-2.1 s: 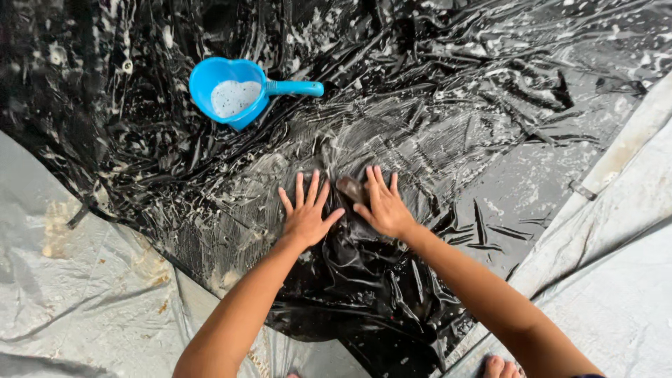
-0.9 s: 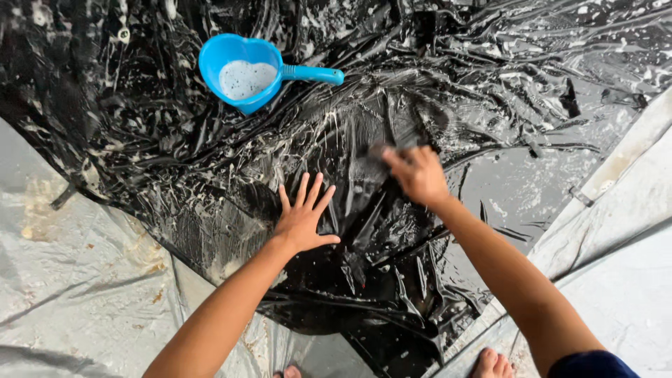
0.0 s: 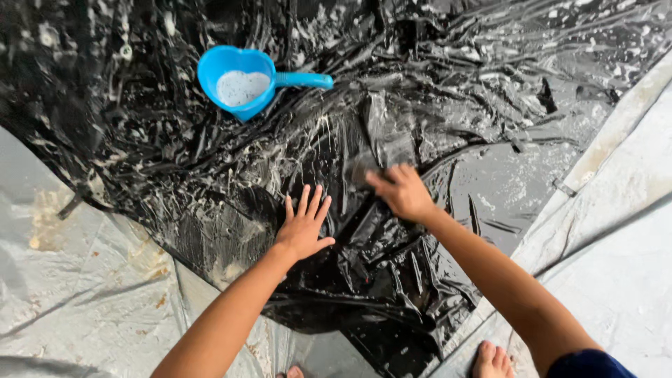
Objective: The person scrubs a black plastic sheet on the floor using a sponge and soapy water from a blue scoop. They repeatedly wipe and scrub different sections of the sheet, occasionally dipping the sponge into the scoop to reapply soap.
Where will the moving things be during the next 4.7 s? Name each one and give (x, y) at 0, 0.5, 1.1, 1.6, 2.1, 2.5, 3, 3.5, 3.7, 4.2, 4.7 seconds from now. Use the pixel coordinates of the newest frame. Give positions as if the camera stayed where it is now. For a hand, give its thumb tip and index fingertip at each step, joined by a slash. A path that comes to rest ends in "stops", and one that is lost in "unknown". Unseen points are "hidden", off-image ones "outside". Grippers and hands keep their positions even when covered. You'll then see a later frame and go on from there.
blue heart-shaped scoop: (246, 82) (246, 82) (246, 82) (246, 82) (246, 82) (246, 82) (246, 82) (258, 88) (272, 81) (314, 125) (313, 126)
small brown scrub brush: (372, 176) (389, 154) (332, 136) (280, 193) (299, 215) (310, 206) (301, 174) (301, 174) (301, 174) (310, 188) (317, 183)
left hand: (334, 242)/(329, 199) (326, 240)/(327, 200) (291, 227)/(280, 194) (255, 206)/(255, 169) (261, 214)/(267, 178) (270, 213)/(273, 191) (288, 188)/(278, 157) (298, 182)/(297, 159) (297, 181)/(296, 160) (302, 200)/(298, 178) (308, 188)/(304, 168)
right hand: (377, 189)/(366, 178) (384, 170)/(385, 151) (335, 152)/(334, 136) (287, 200)/(275, 194) (308, 220)/(296, 215) (321, 216)/(309, 206) (296, 96)/(301, 81) (310, 107)/(316, 95) (334, 109)/(342, 97) (362, 151)/(369, 138) (321, 195)/(322, 193)

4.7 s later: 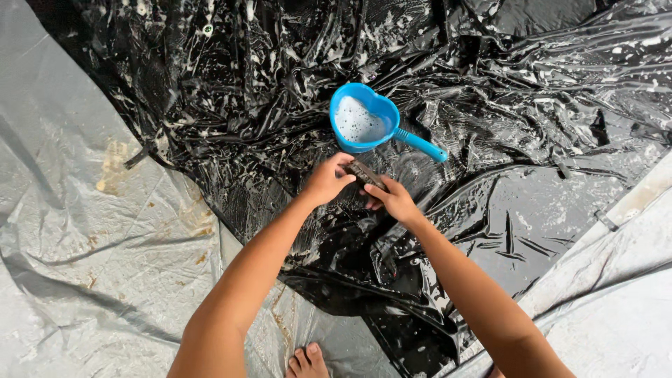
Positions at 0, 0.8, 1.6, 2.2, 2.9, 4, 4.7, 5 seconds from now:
small brown scrub brush: (365, 174) (365, 125) (359, 112) (384, 197) (374, 173) (417, 163) (417, 168) (399, 188)
left hand: (354, 179)/(352, 159) (343, 183)/(341, 158) (348, 193)/(346, 161) (348, 208)/(353, 181) (321, 200)/(333, 183) (378, 204)/(373, 171) (371, 212)/(369, 180) (335, 203)/(362, 182)
right hand: (366, 186)/(365, 186) (371, 137)/(373, 118) (365, 134)/(366, 110) (393, 208)/(382, 196) (375, 192)/(375, 173) (422, 179)/(418, 162) (418, 186)/(418, 170) (407, 202)/(399, 189)

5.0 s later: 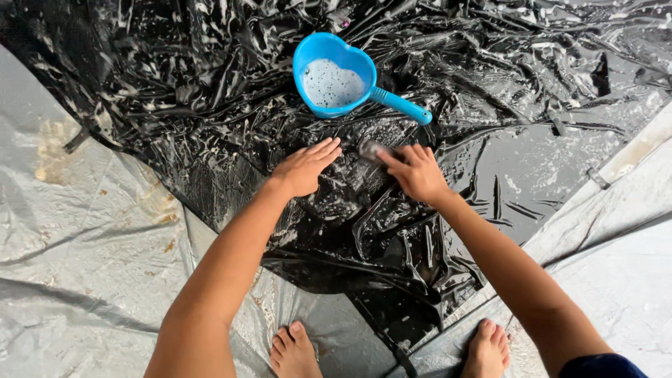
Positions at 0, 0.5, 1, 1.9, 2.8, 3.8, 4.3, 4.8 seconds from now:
small brown scrub brush: (379, 153) (354, 227) (345, 207) (391, 156) (359, 171) (359, 154) (354, 167) (358, 163)
left hand: (310, 175)/(338, 149) (308, 172)/(340, 150) (304, 164)/(337, 144) (325, 194)/(335, 186) (330, 201)/(342, 183) stops
right hand: (388, 170)/(379, 155) (375, 227)/(350, 231) (363, 205)/(341, 204) (337, 223)/(336, 221) (350, 183)/(341, 169) (356, 165)/(349, 149) (359, 182)/(345, 168) (368, 177)/(352, 163)

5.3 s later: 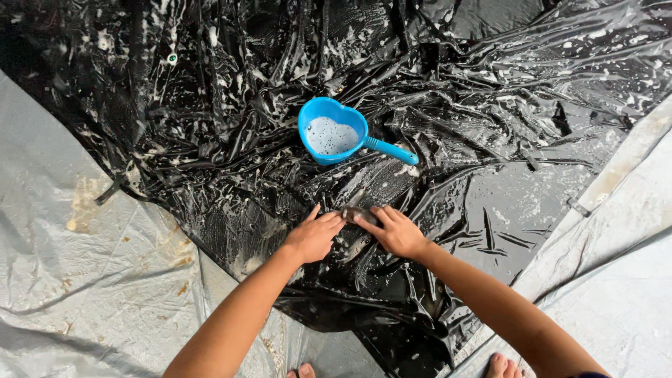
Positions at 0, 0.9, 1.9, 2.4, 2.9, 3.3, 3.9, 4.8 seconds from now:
small brown scrub brush: (360, 216) (341, 197) (342, 212) (320, 213) (289, 239) (256, 233) (240, 285) (278, 309)
left hand: (330, 243)/(344, 221) (333, 255)/(338, 231) (306, 206)/(314, 181) (279, 222)/(286, 199) (264, 233)/(257, 203) (247, 249)/(225, 205) (196, 228)/(210, 210) (227, 242)/(221, 219)
right hand: (372, 231)/(357, 220) (345, 209)/(334, 195) (348, 230)/(333, 212) (327, 227)/(315, 214) (296, 254)/(280, 244) (269, 240)/(254, 236) (250, 275)/(229, 282) (290, 312)/(273, 317)

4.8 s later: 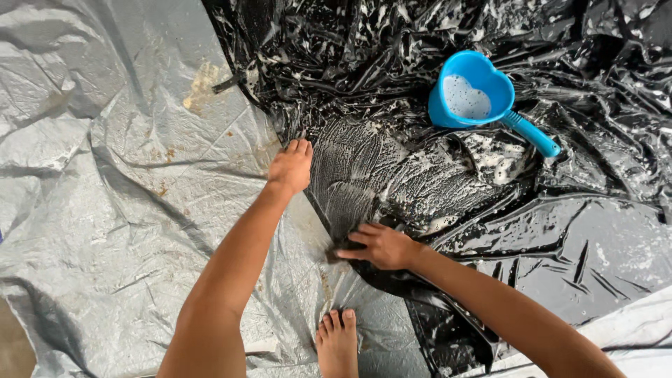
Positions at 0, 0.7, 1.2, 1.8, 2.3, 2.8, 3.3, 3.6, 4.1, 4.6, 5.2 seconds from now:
small brown scrub brush: (343, 249) (373, 167) (382, 176) (376, 166) (377, 113) (389, 128) (404, 110) (400, 116) (344, 150) (345, 135) (365, 161)
black plastic sheet: (478, 99) (478, 99) (473, 100) (472, 104) (461, 101) (455, 101) (456, 100) stops
left hand: (308, 170)/(309, 146) (341, 187)/(348, 171) (317, 168)/(311, 149) (309, 151)/(315, 149) (301, 105)/(308, 93) (369, 159)/(374, 141) (367, 166)/(371, 116) (348, 142)/(356, 130) (318, 132)/(336, 120) (320, 132)/(335, 106) (327, 143)/(340, 128)
right hand: (357, 256)/(339, 254) (381, 179)/(381, 159) (392, 187)/(390, 170) (387, 177)/(385, 159) (381, 122)/(388, 101) (393, 137)/(399, 120) (399, 122)/(413, 106) (405, 132)/(411, 108) (353, 161)/(345, 148) (343, 151)/(338, 139) (366, 169)/(359, 159)

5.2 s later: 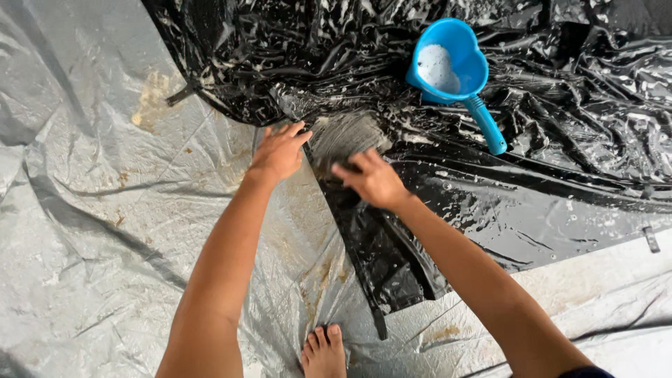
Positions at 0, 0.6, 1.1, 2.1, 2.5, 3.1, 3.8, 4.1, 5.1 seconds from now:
small brown scrub brush: (340, 171) (392, 154) (450, 146) (481, 176) (536, 156) (567, 138) (621, 176) (546, 159) (607, 151)
left hand: (299, 152)/(311, 136) (340, 172)/(349, 147) (395, 169)/(404, 149) (446, 155)/(442, 135) (450, 127)/(450, 118) (466, 168)/(479, 138) (494, 187)/(492, 185) (503, 164)/(521, 155) (505, 177)/(513, 160)
right hand: (342, 179)/(334, 169) (393, 167)/(389, 155) (442, 160)/(445, 145) (478, 189)/(479, 174) (527, 174)/(536, 158) (553, 161)/(565, 142) (594, 190)/(621, 177) (543, 180)/(548, 163) (582, 167)/(604, 150)

